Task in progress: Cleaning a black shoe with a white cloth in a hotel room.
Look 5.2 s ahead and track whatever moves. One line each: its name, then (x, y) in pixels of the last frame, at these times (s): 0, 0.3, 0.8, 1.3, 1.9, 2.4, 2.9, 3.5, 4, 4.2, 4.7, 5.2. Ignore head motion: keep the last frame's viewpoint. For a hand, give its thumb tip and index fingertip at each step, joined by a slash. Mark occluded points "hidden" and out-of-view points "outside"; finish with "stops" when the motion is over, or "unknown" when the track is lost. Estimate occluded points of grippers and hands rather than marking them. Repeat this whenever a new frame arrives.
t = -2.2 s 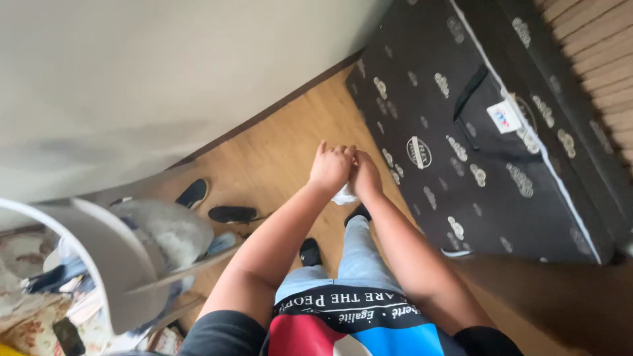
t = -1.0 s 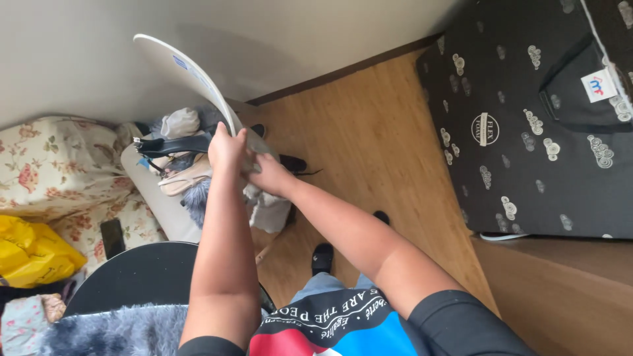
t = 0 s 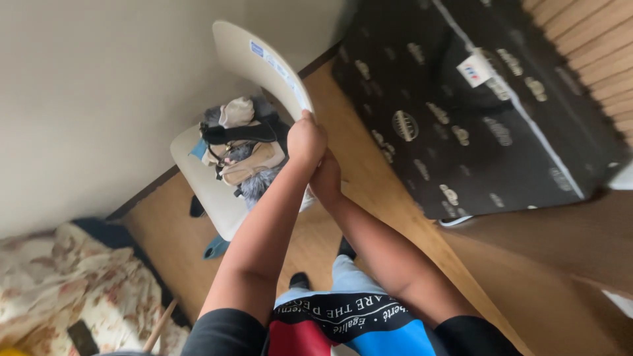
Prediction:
white plastic chair: (252, 133) (293, 110) (333, 106) (309, 108) (308, 116) (324, 130) stops
white cloth: (308, 198) (346, 185) (405, 176) (382, 173) (363, 187) (349, 208) (296, 238) (309, 264) (308, 253) (315, 243) (317, 226) (316, 246)
black high-heeled sandal: hidden hidden hidden hidden hidden (298, 222) (298, 222) (298, 222) (298, 222) (298, 222) (306, 221) (295, 238)
left hand: (317, 128)/(306, 116) (371, 113)/(358, 103) (444, 114)/(416, 95) (398, 118)/(372, 85) (388, 111)/(367, 96) (345, 210)/(347, 196) (295, 245)/(293, 239) (306, 279)/(305, 273) (307, 267)/(305, 263) (314, 254)/(311, 250) (309, 235)/(306, 225) (310, 253)/(309, 247)
right hand: (306, 165)/(312, 148) (359, 145)/(365, 132) (426, 145)/(436, 125) (392, 145)/(398, 126) (374, 155)/(390, 137) (366, 185)/(366, 179) (287, 241)/(298, 226) (304, 258)/(314, 253) (299, 251)/(314, 241) (312, 242)/(318, 233) (317, 228)/(318, 218) (315, 239)/(315, 232)

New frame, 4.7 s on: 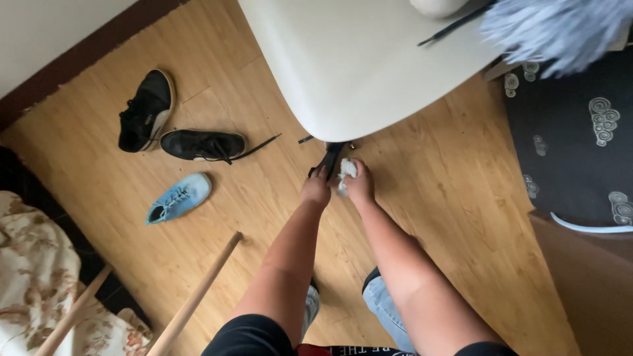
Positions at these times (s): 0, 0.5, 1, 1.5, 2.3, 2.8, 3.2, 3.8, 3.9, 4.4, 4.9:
white cloth: (346, 174) (354, 208) (368, 212) (354, 31) (271, 170) (242, 157) (259, 167) (224, 161) (220, 151) (199, 151) (287, 85)
black high-heeled sandal: (327, 161) (332, 190) (354, 177) outside (209, 30) stops
black sneaker with white stripe: (146, 111) (146, 111) (146, 111) (146, 111) (146, 111) (146, 111) (146, 111) (167, 132) (178, 127) (182, 114) outside
black sneaker with white stripe: (203, 145) (203, 145) (203, 145) (203, 145) (203, 145) (203, 145) (214, 156) (229, 106) (229, 100) (217, 102) outside
left hand: (328, 186)/(323, 168) (353, 223)/(353, 211) (405, 304)/(399, 281) (378, 113)/(365, 54) (274, 179)/(264, 154) (217, 190)/(215, 178) (181, 148)/(164, 143) (192, 143)/(188, 139) (201, 140)/(189, 137) (194, 137)/(188, 132) (161, 1)/outside
right hand: (347, 177)/(350, 161) (356, 197)/(354, 184) (371, 211)/(379, 136) (341, 18)/outside (263, 180)/(245, 157) (227, 183)/(222, 174) (238, 178)/(232, 164) (223, 147)/(213, 137) (219, 139)/(209, 131) (204, 149)/(187, 137) (320, 71)/(308, 23)

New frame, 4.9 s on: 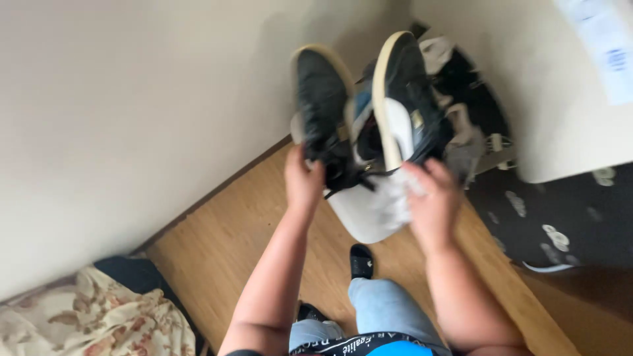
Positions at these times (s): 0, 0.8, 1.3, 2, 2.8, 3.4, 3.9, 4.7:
white cloth: (394, 198) (404, 193) (287, 259) (282, 263) (281, 218) (383, 216) (412, 201) (460, 176)
black sneaker with white stripe: (324, 114) (408, 96) (408, 96) (408, 96) (408, 96) (408, 96) (408, 96) (425, 100)
black sneaker with white stripe: (408, 101) (631, 88) stops
light blue sneaker: (251, 288) (251, 288) (251, 288) (260, 267) (262, 191) (391, 171) (419, 158) (400, 168)
left hand: (319, 164)/(310, 144) (409, 141)/(404, 133) (282, 241)/(283, 234) (270, 268)/(254, 272) (267, 210)/(268, 216) (362, 194)/(360, 169) (394, 179)/(392, 160) (463, 148)/(443, 103)
right hand: (410, 187)/(404, 168) (400, 186)/(400, 173) (277, 255)/(270, 248) (279, 253)/(282, 249) (283, 207)/(284, 195) (395, 199)/(405, 185) (432, 187)/(447, 174) (506, 153)/(498, 155)

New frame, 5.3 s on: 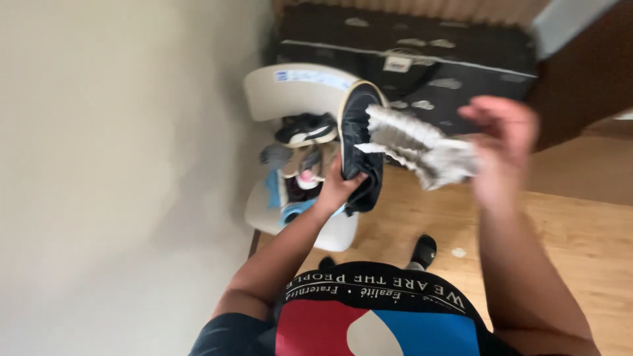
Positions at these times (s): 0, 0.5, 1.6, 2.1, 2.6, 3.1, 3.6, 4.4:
white cloth: (425, 150) (459, 181) (469, 181) (491, 118) (476, 141) (489, 144) (477, 159) (471, 177)
black sneaker with white stripe: (361, 146) (409, 156) (414, 136) (389, 163) (401, 154) (412, 166) (403, 164) (391, 171)
left hand: (364, 176)/(357, 156) (429, 198)/(416, 150) (420, 156)/(432, 155) (440, 170)/(440, 169) (453, 158)/(463, 168) (476, 171)/(481, 189) (468, 171)/(470, 192) (460, 176)/(458, 192)
right hand: (473, 141)/(489, 104) (446, 150)/(459, 128) (460, 148)/(468, 129) (450, 154)/(474, 117) (463, 173)/(460, 149) (482, 162)/(489, 140) (472, 175)/(462, 155) (473, 172)/(465, 155)

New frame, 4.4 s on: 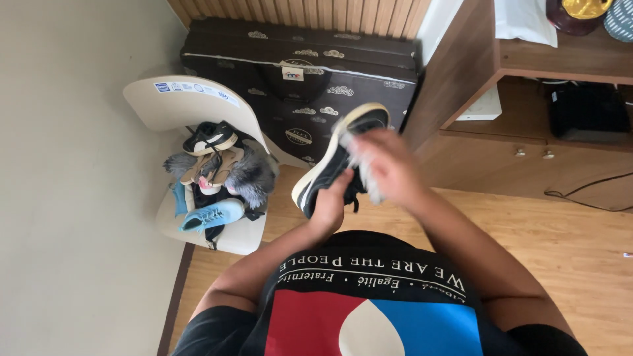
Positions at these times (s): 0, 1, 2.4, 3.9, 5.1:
white cloth: (364, 163) (384, 141) (351, 159) (346, 181) (379, 173)
black sneaker with white stripe: (336, 160) (333, 166) (330, 167) (326, 168) (343, 143)
left hand: (351, 163)/(352, 178) (350, 176)/(354, 186) (341, 174)/(347, 182) (341, 166)/(346, 176) (333, 158)/(331, 162)
right hand: (368, 159)/(355, 142) (372, 157)/(350, 146) (349, 178)/(331, 175) (350, 183)/(330, 174) (365, 156)/(379, 132)

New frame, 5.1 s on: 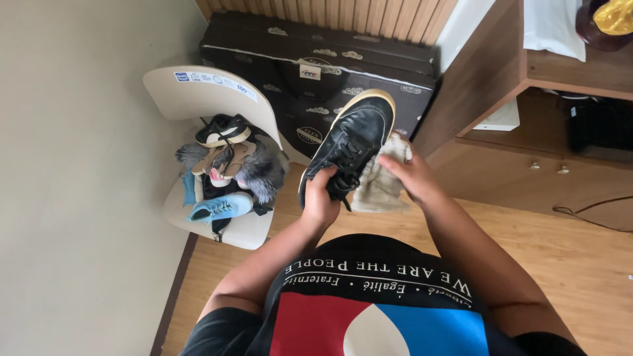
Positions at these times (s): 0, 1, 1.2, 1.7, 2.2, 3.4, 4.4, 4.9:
white cloth: (382, 178) (351, 182) (366, 140) (360, 144) (341, 172) (381, 161) (372, 181) (353, 162)
black sneaker with white stripe: (348, 146) (339, 138) (338, 139) (332, 136) (317, 123) (325, 147) (305, 154) (308, 152)
left hand: (337, 161)/(335, 165) (335, 175)/(346, 166) (356, 176)/(359, 169) (340, 166)/(354, 169) (314, 153)/(337, 156) (353, 178)/(345, 168) (349, 177)/(339, 157) (340, 177)/(331, 149)
right hand: (369, 160)/(383, 137) (345, 184)/(338, 169) (366, 144)/(351, 125) (359, 150)/(344, 135) (342, 173)/(327, 162) (374, 163)/(380, 121) (371, 172)/(363, 153) (358, 160)/(343, 141)

